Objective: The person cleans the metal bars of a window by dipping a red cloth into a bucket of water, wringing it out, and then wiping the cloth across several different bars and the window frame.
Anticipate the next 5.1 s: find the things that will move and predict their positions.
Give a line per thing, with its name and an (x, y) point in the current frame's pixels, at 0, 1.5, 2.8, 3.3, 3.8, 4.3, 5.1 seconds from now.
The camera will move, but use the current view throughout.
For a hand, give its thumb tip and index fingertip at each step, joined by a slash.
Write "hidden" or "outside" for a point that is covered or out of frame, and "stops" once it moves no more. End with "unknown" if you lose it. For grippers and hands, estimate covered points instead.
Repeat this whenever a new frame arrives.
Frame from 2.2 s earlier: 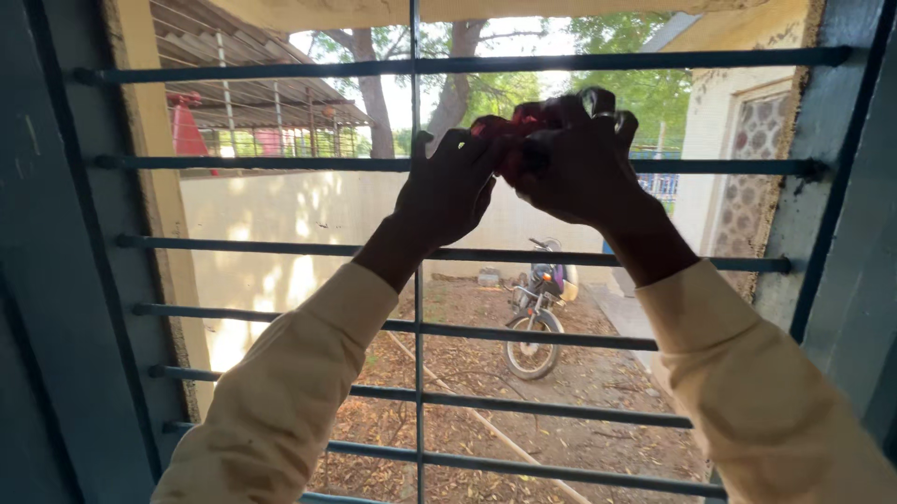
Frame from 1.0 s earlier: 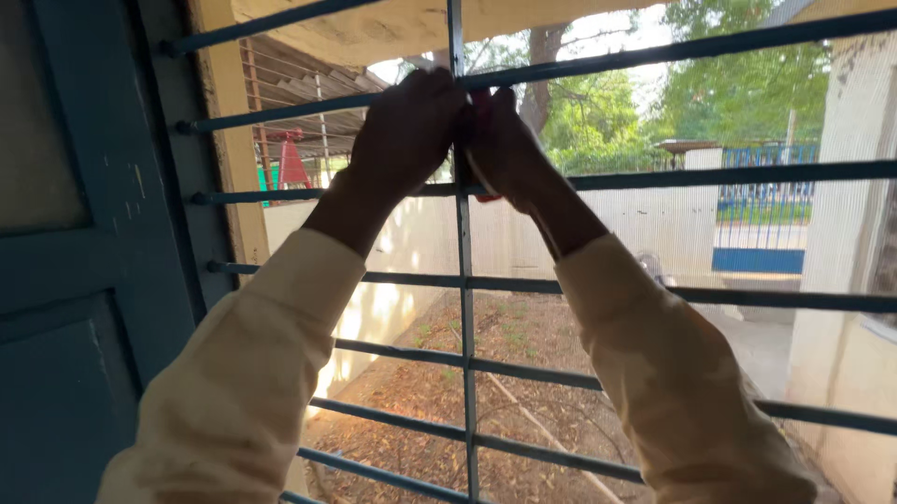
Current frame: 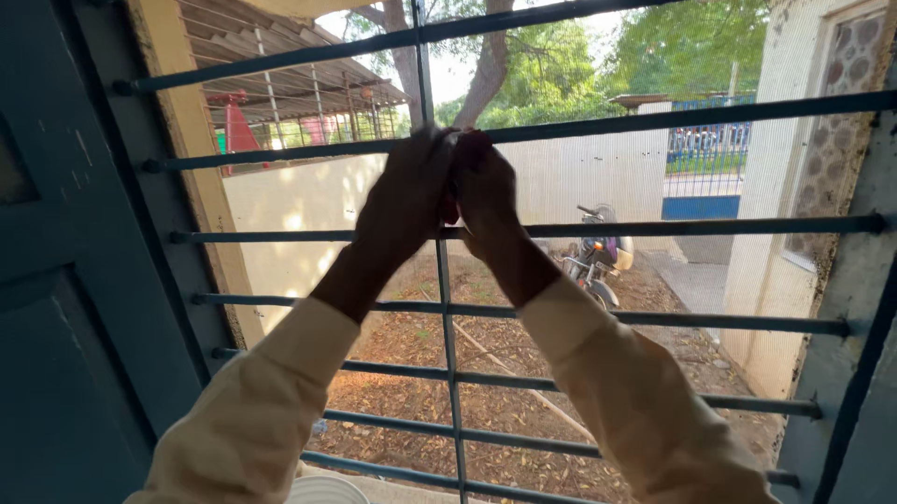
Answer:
red cloth: (460, 161) (492, 131) (856, 83) outside (890, 188) (875, 203) (811, 219)
left hand: (448, 168)/(458, 157) (445, 153)/(449, 118) (835, 149)/(857, 102) (851, 177)/(879, 117) (851, 194)/(865, 190) (825, 210)/(832, 204) (800, 210)/(798, 203)
right hand: (455, 156)/(448, 141) (456, 163)/(450, 117) (819, 186)/(843, 130) (843, 163)/(876, 109) (838, 235)/(847, 194) (800, 240)/(826, 203) (812, 216)/(811, 199)

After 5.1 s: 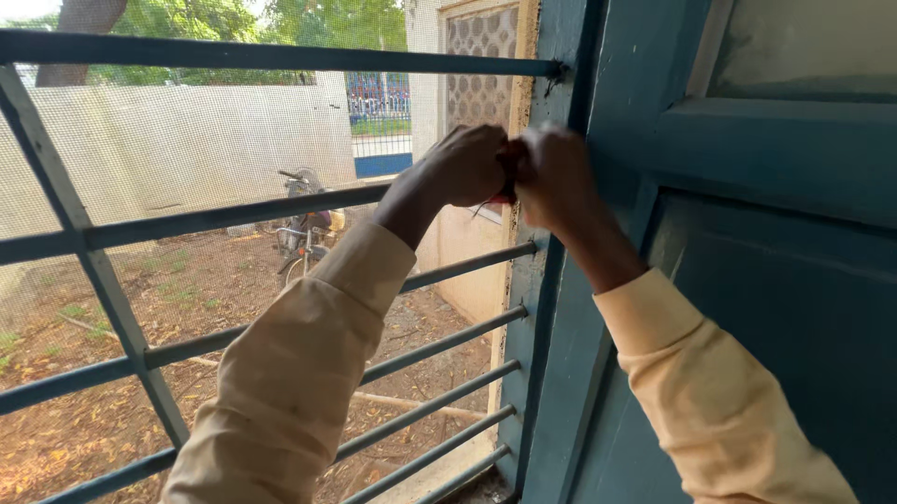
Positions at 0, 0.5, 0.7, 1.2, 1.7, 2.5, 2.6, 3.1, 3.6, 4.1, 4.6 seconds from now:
red cloth: (510, 168) (496, 113) (491, 114) (203, 105) (492, 125) (548, 161) (547, 163) (409, 183) (411, 202) (484, 191) (255, 229)
left hand: (506, 161)/(501, 155) (503, 137)/(499, 103) (488, 137)/(493, 101) (187, 161)/(186, 143) (515, 182)/(522, 161) (519, 183)/(511, 157) (510, 181)/(499, 162) (351, 206)/(353, 166) (359, 197)/(354, 182) (428, 189)/(421, 170) (138, 217)/(125, 186)
right hand: (509, 165)/(506, 151) (487, 128)/(504, 109) (488, 118)/(494, 113) (204, 137)/(174, 104) (493, 177)/(507, 133) (496, 182)/(528, 147) (497, 173)/(522, 150) (378, 189)/(375, 177) (394, 194)/(378, 184) (417, 185)/(436, 165) (168, 253)/(154, 212)

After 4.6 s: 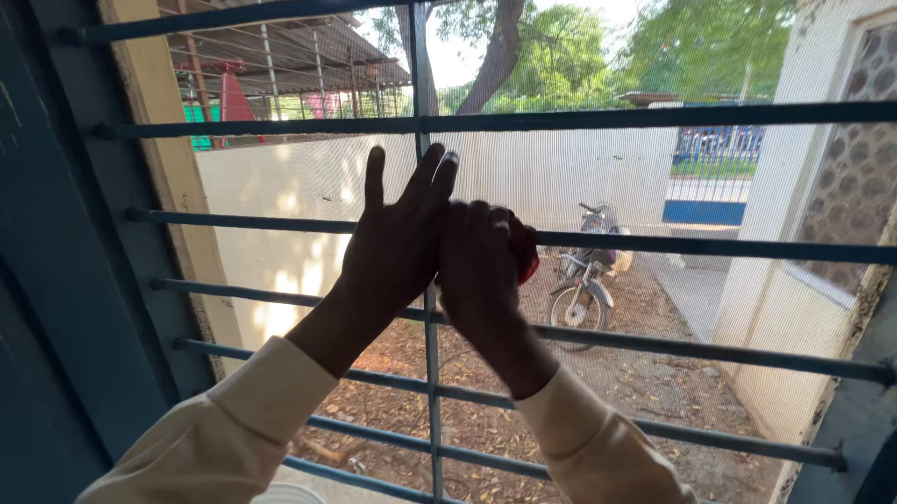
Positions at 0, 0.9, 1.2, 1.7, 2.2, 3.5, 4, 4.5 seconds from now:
red cloth: (516, 249) (461, 263) (452, 256) (449, 276) (461, 329) (792, 349) (554, 308) (864, 363)
left hand: (450, 225)/(450, 204) (442, 310)/(457, 265) (427, 306)/(443, 276) (420, 301)/(438, 266) (434, 388)/(451, 359) (694, 354)/(696, 334) (471, 336)/(479, 308) (758, 371)/(758, 340)
right hand: (460, 251)/(461, 223) (457, 298)/(459, 264) (439, 279)/(439, 243) (456, 270)/(451, 256) (465, 338)/(451, 344) (710, 358)/(711, 334) (501, 342)/(497, 309) (762, 369)/(785, 338)

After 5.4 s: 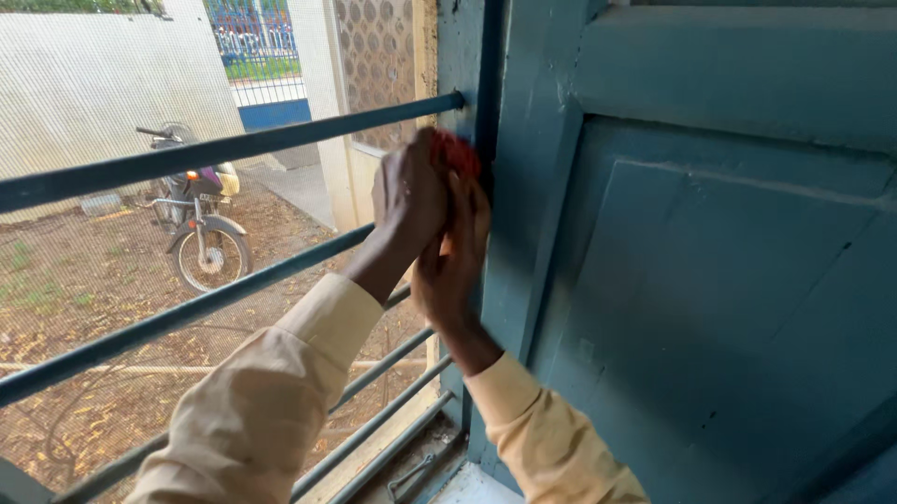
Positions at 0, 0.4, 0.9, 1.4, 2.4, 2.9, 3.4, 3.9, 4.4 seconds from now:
red cloth: (454, 157) (460, 145) (451, 127) (452, 155) (444, 271) (426, 214) (372, 234) (431, 209) (321, 244)
left hand: (448, 169)/(443, 158) (448, 181)/(453, 124) (445, 133)/(441, 109) (458, 175)/(447, 148) (432, 266)/(434, 243) (423, 226)/(421, 193) (363, 244)/(361, 222) (417, 255)/(403, 216) (282, 304)/(259, 262)
right hand: (428, 215)/(461, 176) (418, 209)/(442, 155) (481, 163)/(466, 134) (403, 244)/(417, 206) (439, 294)/(464, 250) (431, 235)/(449, 197) (385, 251)/(387, 218) (418, 256)/(425, 215) (280, 302)/(275, 250)

